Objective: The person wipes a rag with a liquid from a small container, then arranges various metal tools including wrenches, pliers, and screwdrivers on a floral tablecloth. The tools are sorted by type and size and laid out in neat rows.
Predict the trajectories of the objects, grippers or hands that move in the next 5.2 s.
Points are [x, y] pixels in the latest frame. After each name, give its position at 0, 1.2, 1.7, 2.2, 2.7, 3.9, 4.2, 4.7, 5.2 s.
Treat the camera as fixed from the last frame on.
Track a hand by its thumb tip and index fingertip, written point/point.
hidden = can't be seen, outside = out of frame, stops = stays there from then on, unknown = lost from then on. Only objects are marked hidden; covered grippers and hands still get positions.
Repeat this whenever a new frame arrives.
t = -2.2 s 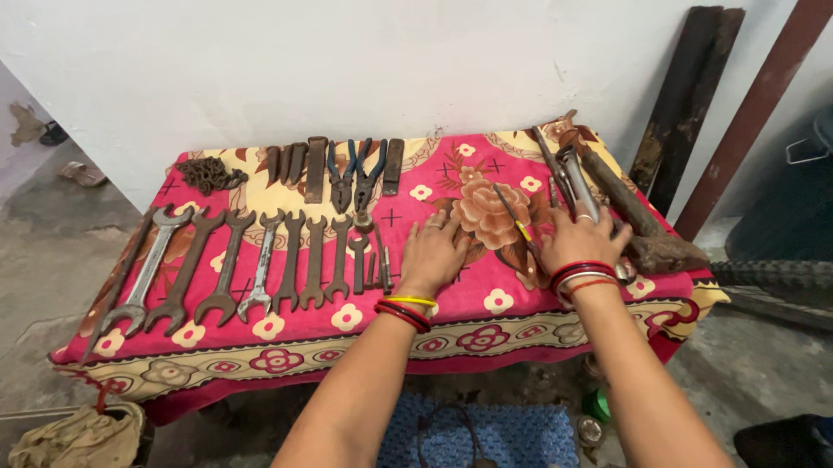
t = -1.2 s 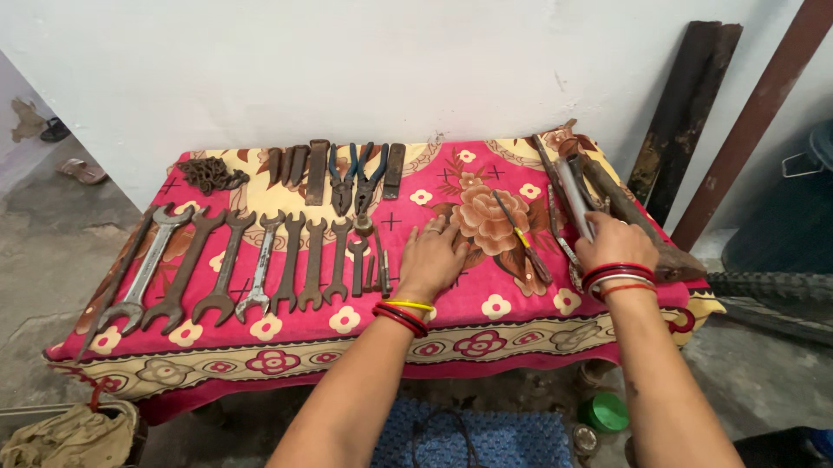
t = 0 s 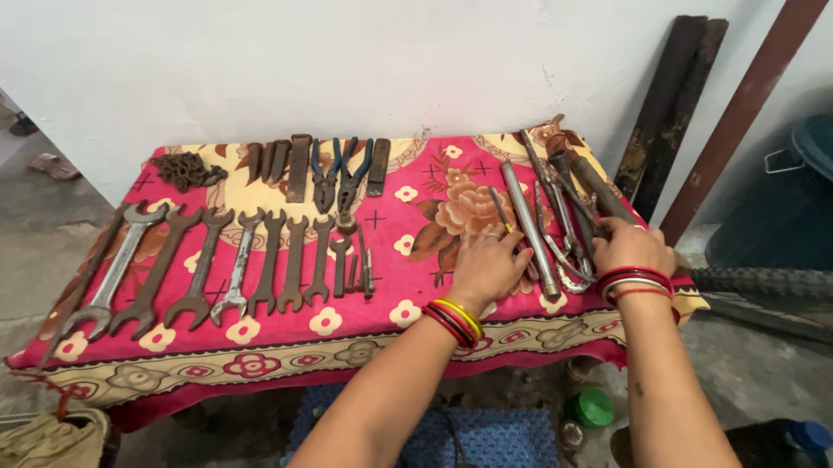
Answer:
yellow-banded screwdriver: [508, 227] [427, 238] [421, 239] [406, 240] [406, 240] [403, 241] [401, 242] [401, 240] [403, 235]
large dark-handled screwdriver: [519, 247] [437, 243] [428, 243] [417, 242] [414, 242] [413, 243] [412, 244] [414, 242] [411, 234]
thin red screwdriver: [369, 255] [369, 255] [369, 255] [369, 250] [368, 244] [396, 239] [393, 240] stops
left hand: [529, 251]/[519, 233] [438, 251]/[429, 241] [429, 275]/[431, 263] [370, 249]/[367, 250] [382, 270]/[363, 265] [412, 293]/[406, 265] [410, 297]/[405, 264] [400, 281]/[396, 250] [409, 259]/[404, 249]
right hand: [596, 241]/[604, 222] [459, 246]/[453, 232] [445, 278]/[441, 255] [425, 278]/[425, 250] [421, 295]/[424, 251] [424, 296]/[424, 250] [425, 293]/[428, 248] [430, 279]/[434, 246] [432, 273]/[433, 245]

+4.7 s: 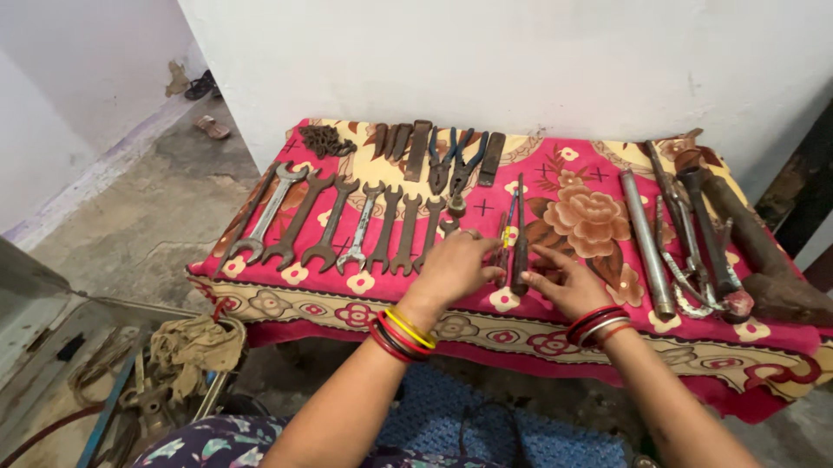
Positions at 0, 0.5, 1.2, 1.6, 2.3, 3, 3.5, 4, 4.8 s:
short silver wrench: hidden hidden hidden hidden [699, 218] [519, 207] [394, 223] [334, 226] [299, 224]
short rusty wrench: [431, 231] [431, 231] [431, 231] [431, 231] [431, 231] [431, 231] [431, 231] [431, 231] [414, 206]
left hand: [499, 275]/[500, 245] [511, 255]/[507, 245] [630, 291]/[622, 258] [626, 289]/[616, 255] [624, 286]/[615, 262] [527, 244]/[531, 231] [432, 237]/[437, 245] [405, 236]/[412, 238] [379, 230]/[385, 230]
right hand: [526, 280]/[534, 249] [529, 275]/[534, 247] [658, 270]/[682, 243] [669, 262]/[699, 250] [720, 243]/[724, 249] [554, 225]/[540, 224] [449, 247]/[441, 240] [423, 246]/[419, 239] [415, 241]/[422, 222]

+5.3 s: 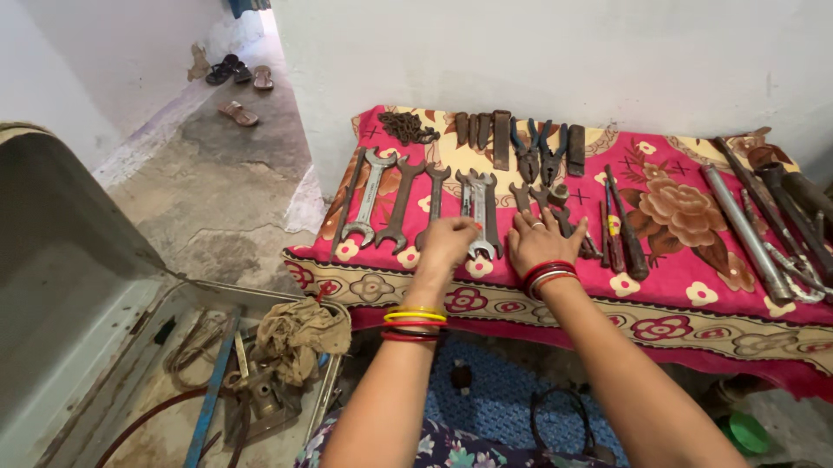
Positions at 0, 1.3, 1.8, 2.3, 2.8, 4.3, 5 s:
short silver wrench: [479, 214] [507, 211] [507, 211] [507, 211] [507, 211] [494, 212] [495, 199]
medium rusty wrench: [491, 212] [487, 204] [487, 196] [487, 196] [457, 173] [477, 180] [446, 168]
left hand: [479, 226]/[479, 228] [494, 244]/[477, 227] [488, 218]/[474, 217] [489, 211]/[474, 212] [454, 188]/[448, 191] [470, 197]/[464, 203] [441, 185]/[434, 188]
right hand: [514, 233]/[518, 216] [500, 255]/[516, 229] [498, 284]/[509, 233] [496, 282]/[499, 241] [478, 261]/[484, 231] [492, 267]/[483, 229] [454, 250]/[451, 220]

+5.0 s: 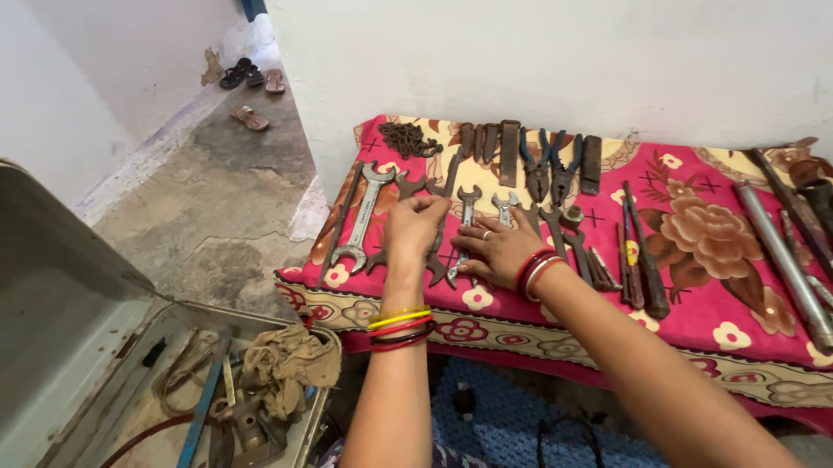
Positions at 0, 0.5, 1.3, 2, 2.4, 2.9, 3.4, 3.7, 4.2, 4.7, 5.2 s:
yellow-banded screwdriver: [631, 252] [631, 252] [631, 252] [631, 252] [631, 252] [631, 255] [631, 258] [636, 262] [640, 264] stops
large dark-handled screwdriver: [644, 254] [644, 254] [644, 254] [644, 254] [644, 254] [644, 254] [654, 263] stops
medium rusty wrench: [449, 186] [436, 183] [417, 182] [408, 193] [444, 190] [537, 214] [547, 216] [531, 218] [521, 215] [519, 231] [530, 255]
worn silver wrench: [466, 231] [464, 213] [460, 212] [473, 234] stops
broad rusty wrench: [531, 221] [531, 221] [531, 221] [531, 221] [531, 221] [531, 221] [531, 221] [531, 221] [531, 221] [559, 233] [558, 236]
short rusty wrench: [556, 237] [556, 237] [556, 237] [556, 237] [556, 237] [556, 237] [563, 240] [565, 243] [579, 238] stops
round metal socket nut: [571, 217] [571, 217] [571, 217] [571, 217] [571, 217] [571, 217] [571, 217] [571, 217] [594, 221] stops
large dark wrench: [435, 241] [431, 233] [438, 227] [438, 204] [439, 237] stops
left hand: [446, 202]/[439, 204] [431, 200]/[424, 203] [411, 205]/[407, 208] [407, 208]/[399, 209] [443, 208]/[434, 209] [534, 234]/[523, 232] [539, 238]/[528, 236] [529, 235]/[517, 232] [521, 233]/[508, 233] [525, 242]/[510, 239] [524, 231]/[510, 235]
right hand: [460, 272]/[457, 237] [433, 264]/[434, 223] [429, 262]/[431, 221] [403, 255]/[417, 230] [480, 250]/[479, 219] [565, 257]/[568, 230] [556, 264]/[562, 235] [562, 265]/[573, 237] [568, 256]/[585, 229] [538, 259]/[538, 245] [546, 261]/[546, 244]

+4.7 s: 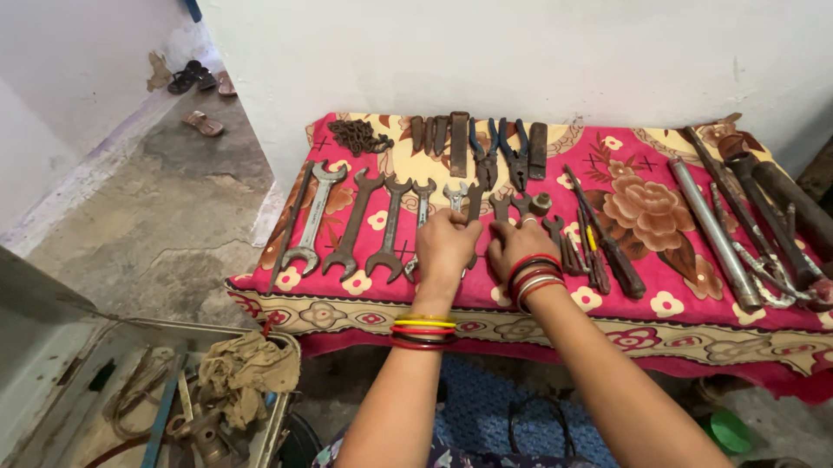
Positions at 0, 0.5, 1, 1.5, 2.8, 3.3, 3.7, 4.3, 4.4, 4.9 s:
medium rusty wrench: [472, 214] [485, 237] [480, 239] [480, 239] [482, 222] stops
broad rusty wrench: [501, 212] [504, 215] [504, 214] [503, 211] [504, 207] [486, 225] stops
left hand: [477, 224]/[463, 223] [476, 214]/[464, 219] [455, 217]/[451, 215] [480, 255]/[467, 243] [483, 278]/[476, 254] [489, 242]/[480, 203] [491, 233]/[478, 198] [490, 230]/[478, 197] [491, 230]/[478, 198] [463, 220]/[459, 191]
right hand: [493, 240]/[492, 226] [500, 242]/[500, 225] [503, 243]/[492, 225] [501, 243]/[492, 224] [485, 255]/[491, 235] [505, 212]/[515, 186] [498, 202]/[511, 187] [497, 213]/[502, 191] [496, 221]/[500, 195] [512, 245]/[516, 221]

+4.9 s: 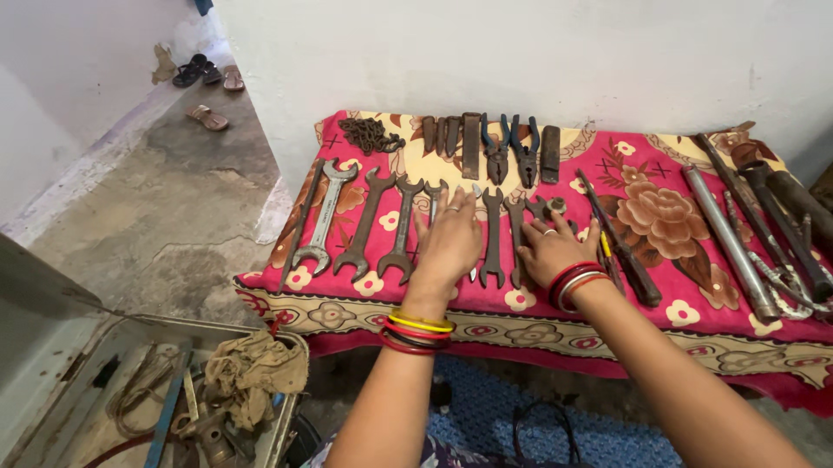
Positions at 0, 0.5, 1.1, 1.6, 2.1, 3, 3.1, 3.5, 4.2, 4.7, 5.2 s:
large dark-handled screwdriver: [620, 242] [620, 242] [620, 242] [620, 242] [620, 242] [620, 242] [620, 242] [625, 245] [617, 219] [635, 248] hidden
smallest dark wrench: [570, 233] [570, 233] [570, 233] [570, 233] [570, 233] [569, 233] [569, 233] [569, 233] [598, 227] [586, 234] [573, 241]
round metal socket nut: [556, 208] [556, 208] [556, 208] [556, 208] [556, 208] [556, 208] [556, 208] [556, 208] [556, 208] [554, 213] [572, 191]
left hand: [474, 223]/[470, 193] [469, 230]/[471, 205] [461, 242]/[470, 234] [462, 265]/[476, 265] [486, 256]/[497, 246] [494, 265]/[501, 248] [497, 265]/[503, 248] [507, 268]/[511, 250] stops
right hand: [523, 250]/[526, 225] [516, 256]/[512, 227] [518, 284]/[487, 245] [512, 275]/[490, 243] [524, 277]/[523, 250] [562, 236]/[561, 230] [551, 249]/[555, 241] [549, 260]/[552, 254] [596, 251]/[594, 233] [560, 232]/[567, 206] [583, 195]/[580, 182]

